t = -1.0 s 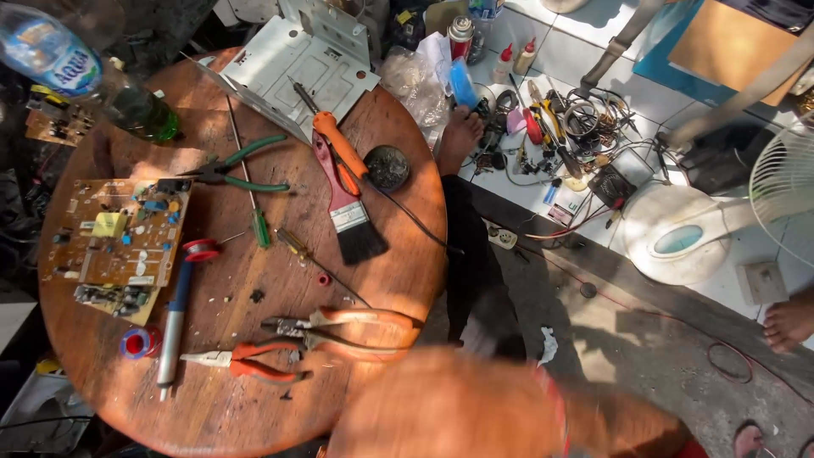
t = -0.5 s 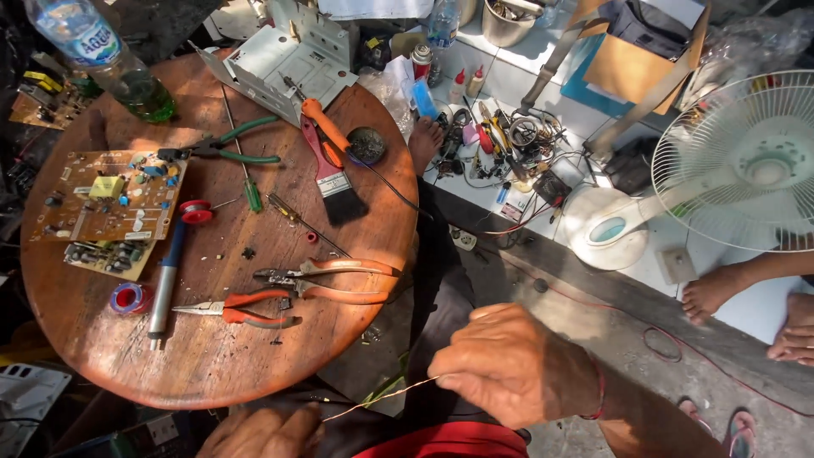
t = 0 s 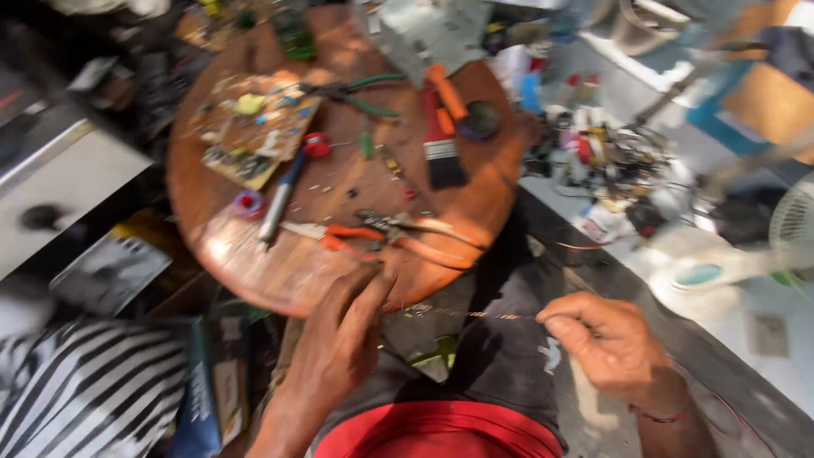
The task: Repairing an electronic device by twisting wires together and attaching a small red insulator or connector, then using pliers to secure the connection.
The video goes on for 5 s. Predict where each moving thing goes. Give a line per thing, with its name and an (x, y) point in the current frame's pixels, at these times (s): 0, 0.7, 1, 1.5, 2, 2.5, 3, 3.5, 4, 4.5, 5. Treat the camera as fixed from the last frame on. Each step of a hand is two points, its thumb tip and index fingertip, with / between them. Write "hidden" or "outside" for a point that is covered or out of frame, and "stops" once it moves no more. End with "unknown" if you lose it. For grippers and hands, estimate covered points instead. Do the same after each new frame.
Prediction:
thin twisted copper wire: (477, 314) (448, 307) (435, 304) (437, 305) (435, 305) (433, 306) (432, 294) (417, 270) (422, 238) (405, 290) (392, 284)
small red ring core: hidden hidden (415, 308) (419, 308) (425, 311) (419, 311) (404, 300) (382, 279) (370, 271) (374, 268) (358, 280)
left hand: (363, 309)/(387, 275) (420, 312)/(405, 285) (419, 325)/(425, 292) (419, 320)/(420, 299) (430, 321)/(425, 305) (421, 321)/(420, 309) (405, 309)/(405, 296) (377, 288)/(382, 275) (365, 280)/(368, 265) (368, 275)/(371, 269) (357, 291)/(357, 276)
right hand: (555, 322)/(544, 321) (433, 303)/(432, 307) (446, 301)/(448, 309) (449, 303)/(449, 303) (438, 317)/(439, 315) (457, 305)/(444, 301) (457, 299)/(449, 290) (454, 271)/(441, 265) (532, 257)/(529, 238) (417, 315)/(407, 319) (428, 316)/(420, 287)

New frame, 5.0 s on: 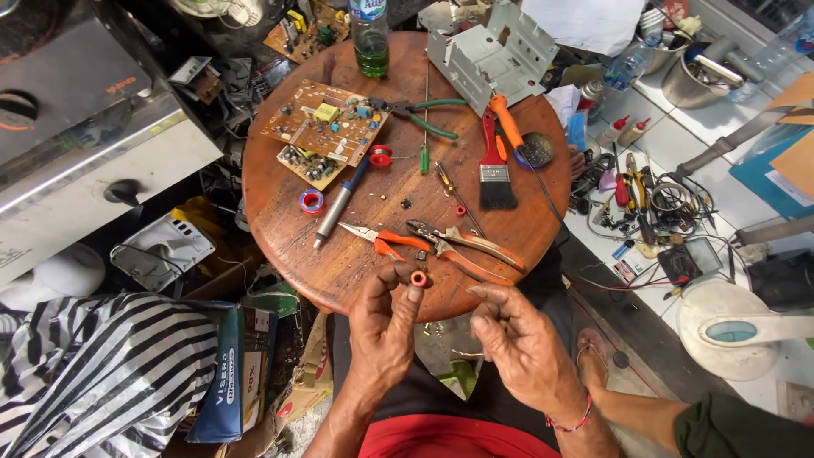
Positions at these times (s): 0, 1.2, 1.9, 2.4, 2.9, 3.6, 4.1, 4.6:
thin twisted copper wire: (448, 288) (377, 283) (409, 300) (432, 312) (432, 303) (433, 292) (420, 310) (414, 295)
small red ring core: (418, 279) (449, 310) (450, 311) (449, 312) (448, 306) (408, 281) (396, 281) (372, 269)
left hand: (417, 288)/(416, 275) (446, 316)/(450, 301) (449, 318)/(452, 302) (450, 322)/(449, 305) (453, 317)/(449, 302) (408, 292)/(404, 279) (395, 288)/(398, 282) (372, 277)/(376, 261)
right hand: (478, 322)/(470, 295) (465, 311)/(465, 309) (464, 313)/(461, 309) (467, 308)/(459, 305) (470, 300)/(456, 301) (439, 317)/(440, 289) (432, 336)/(423, 341) (444, 378)/(429, 352)

